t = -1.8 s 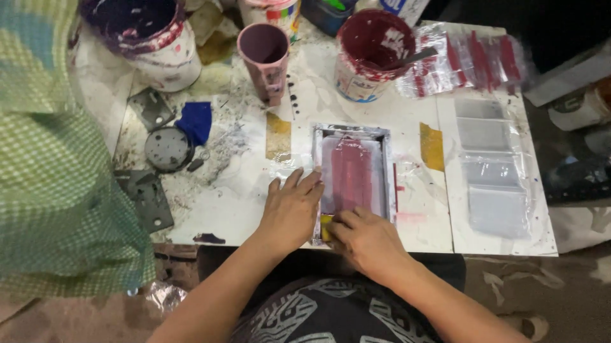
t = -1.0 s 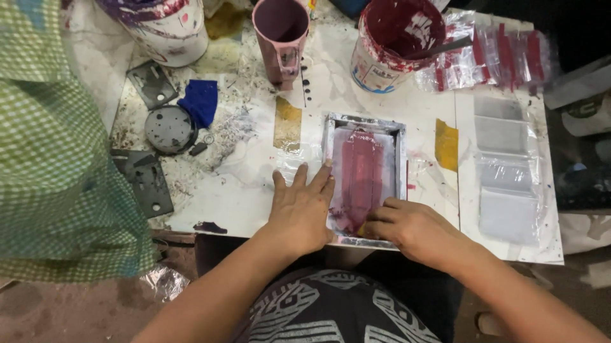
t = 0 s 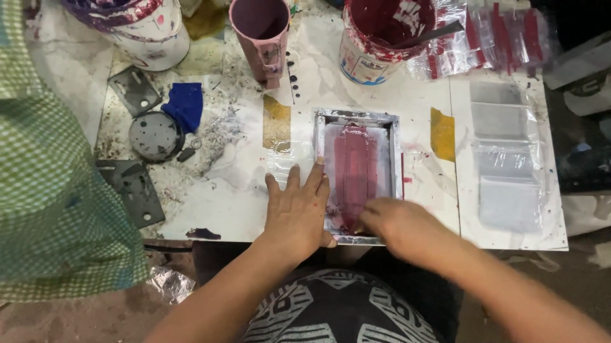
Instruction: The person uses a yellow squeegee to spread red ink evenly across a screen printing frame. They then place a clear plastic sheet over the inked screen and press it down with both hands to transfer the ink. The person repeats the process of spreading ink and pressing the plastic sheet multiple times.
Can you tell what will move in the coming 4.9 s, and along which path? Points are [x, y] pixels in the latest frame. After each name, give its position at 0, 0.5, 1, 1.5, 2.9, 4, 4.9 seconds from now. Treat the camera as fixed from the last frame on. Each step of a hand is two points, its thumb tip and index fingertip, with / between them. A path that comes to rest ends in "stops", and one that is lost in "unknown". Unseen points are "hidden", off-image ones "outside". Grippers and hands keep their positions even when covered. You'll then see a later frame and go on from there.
small yellow squeegee: [358, 227] [360, 129] [354, 129] [356, 173] [354, 174] [353, 209] [352, 189]
right hand: [374, 223]/[370, 224] [369, 129]/[368, 126] [363, 133]/[365, 136] [372, 175]/[367, 172] [364, 178]/[360, 177] [365, 217]/[359, 214] [359, 192]/[356, 193]

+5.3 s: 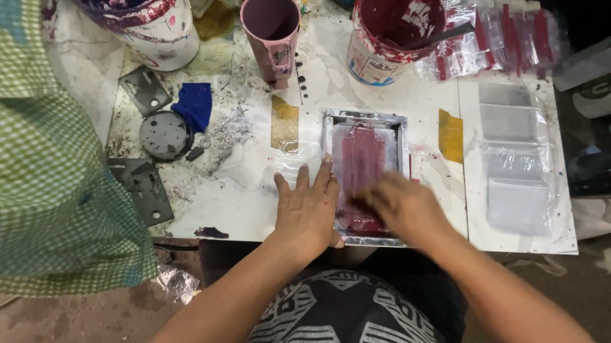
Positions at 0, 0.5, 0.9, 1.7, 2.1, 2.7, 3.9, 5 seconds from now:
small yellow squeegee: [361, 201] [356, 195] [364, 175] [369, 223] [362, 221] [363, 132] [360, 186] [362, 151]
right hand: [370, 198]/[369, 191] [370, 203]/[365, 199] [374, 178]/[372, 176] [379, 224]/[378, 222] [375, 224]/[372, 228] [369, 137]/[367, 134] [371, 193]/[370, 193] [367, 162]/[362, 156]

